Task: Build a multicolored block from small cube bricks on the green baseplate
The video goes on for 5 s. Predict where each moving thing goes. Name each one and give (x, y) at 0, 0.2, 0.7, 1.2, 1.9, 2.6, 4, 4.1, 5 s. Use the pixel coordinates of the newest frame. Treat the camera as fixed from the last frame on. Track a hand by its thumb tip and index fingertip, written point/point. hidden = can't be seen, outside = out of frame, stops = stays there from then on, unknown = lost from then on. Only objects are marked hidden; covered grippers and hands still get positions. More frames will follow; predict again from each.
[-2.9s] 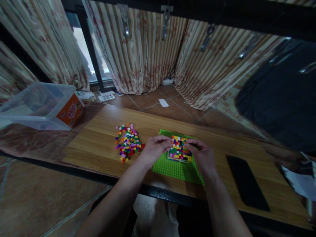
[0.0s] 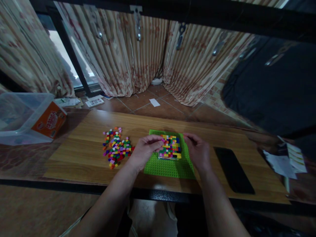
small pink brick: (163, 141) (163, 141) (162, 140) (163, 142) (165, 143) (179, 140) (176, 138) (176, 138) hidden
left hand: (166, 142)/(165, 140) (166, 143)/(164, 141) (165, 143)/(163, 142) (166, 144)/(164, 142) (167, 144)/(166, 142) (167, 141)/(166, 143) (166, 143)/(164, 144) (165, 143)/(164, 144) (124, 138)/(127, 139)
right hand: (185, 137)/(182, 136) (181, 138)/(177, 137) (179, 138)/(174, 133) (177, 138)/(173, 132) (167, 147)/(163, 142) (180, 139)/(180, 144) (176, 137)/(175, 140) (176, 137)/(175, 140) (181, 136)/(180, 139)

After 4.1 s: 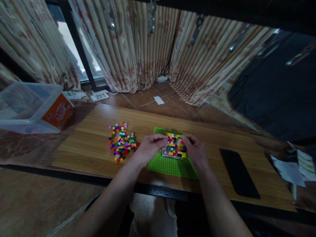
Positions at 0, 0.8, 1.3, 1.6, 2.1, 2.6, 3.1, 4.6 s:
small pink brick: hidden hidden hidden (162, 132) (175, 137) (186, 136) (183, 137) (184, 138)
left hand: (172, 141)/(170, 141) (129, 133)/(133, 134) (133, 131)/(136, 134) (162, 132)/(162, 134) (178, 138)/(174, 144) (160, 131)/(158, 135) (169, 142)/(169, 140) (136, 146)/(140, 146)
right hand: (182, 135)/(180, 139) (187, 135)/(185, 137) (189, 135)/(187, 136) (184, 137)/(182, 136) (176, 143)/(173, 140) (188, 136)/(187, 136) (184, 137)/(183, 136) (188, 137)/(186, 137)

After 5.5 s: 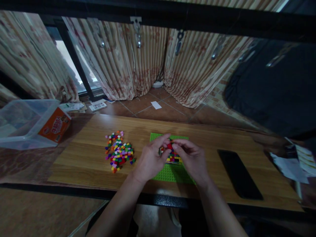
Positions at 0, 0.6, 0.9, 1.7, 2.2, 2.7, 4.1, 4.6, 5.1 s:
small red brick: (169, 146) (185, 144) (181, 143) (181, 142) (180, 142) hidden hidden hidden hidden
small dark brick: hidden hidden hidden hidden hidden hidden (152, 155) (184, 147) (182, 147)
left hand: (168, 150)/(171, 135) (160, 141)/(159, 134) (161, 145)/(160, 138) (163, 147)/(165, 142) (163, 148)/(165, 145) (144, 136)/(146, 133) (128, 130)/(128, 128) (134, 130)/(134, 128) (134, 131)/(134, 128)
right hand: (173, 146)/(172, 143) (186, 143)/(186, 143) (181, 143)/(181, 143) (181, 140)/(181, 142) (180, 140)/(179, 143) (191, 138)/(188, 142) (153, 155)/(152, 156) (184, 148)/(184, 147) (181, 148)/(183, 146)

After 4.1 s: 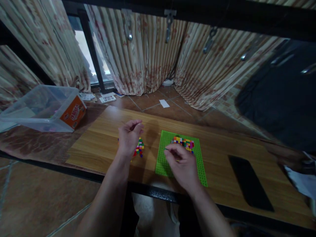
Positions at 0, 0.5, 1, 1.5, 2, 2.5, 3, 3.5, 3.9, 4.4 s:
small dark brick: (165, 151) (195, 147) (194, 147) (194, 147) hidden hidden hidden hidden hidden hidden
small blue-purple brick: hidden hidden hidden hidden hidden (140, 157) (163, 149) (188, 146) (188, 146) hidden
left hand: (143, 124)/(143, 122) (149, 125)/(148, 123) (149, 125)/(148, 123) (151, 127)/(149, 124) (146, 125)/(144, 123) (142, 125)/(141, 123) (141, 124)/(140, 122) (146, 125)/(145, 124) stops
right hand: (167, 151)/(165, 152) (196, 148)/(196, 147) (194, 148)/(195, 146) (193, 147)/(195, 148) (194, 144)/(195, 145) (142, 158)/(140, 157) (165, 150)/(163, 151) (190, 146)/(189, 146) (189, 146)/(188, 147) (194, 142)/(194, 142)

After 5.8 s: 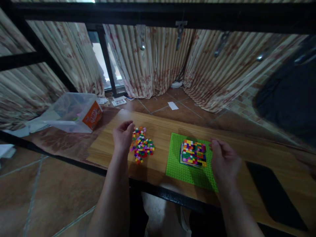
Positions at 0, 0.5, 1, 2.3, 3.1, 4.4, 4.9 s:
pile of small multicolored bricks: (141, 144) (143, 149) (143, 151) (156, 153) (152, 146) stops
small red brick: hidden hidden hidden hidden hidden (209, 140) (195, 145)
left hand: (134, 124)/(134, 122) (141, 129)/(142, 123) (149, 133)/(154, 135) (153, 131)/(156, 133) (164, 139)/(165, 142) (177, 141)/(176, 139) (181, 150)/(184, 147)
right hand: (213, 142)/(208, 140) (135, 171)/(146, 146) (138, 157)/(148, 140) (161, 165)/(157, 163) (165, 155)/(163, 145) (206, 143)/(206, 136) (198, 149)/(194, 147)

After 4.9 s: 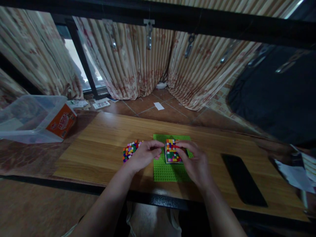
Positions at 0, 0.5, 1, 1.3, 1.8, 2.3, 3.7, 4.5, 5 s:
small red brick: (175, 145) (169, 148) (168, 148) (168, 148) (168, 148) hidden hidden hidden hidden
small green brick: hidden hidden hidden hidden (164, 146) (165, 150) (168, 152) stops
left hand: (163, 151)/(166, 148) (164, 154)/(169, 151) (165, 156)/(172, 152) (165, 157)/(173, 154) (165, 152)/(168, 145) (168, 157)/(171, 144) (166, 157)/(171, 155) (164, 158)/(170, 160) (162, 158)/(167, 161)
right hand: (178, 149)/(175, 147) (172, 148)/(170, 146) (172, 148)/(170, 147) (172, 150)/(168, 148) (173, 150)/(168, 145) (168, 154)/(162, 150) (171, 151)/(169, 151) stops

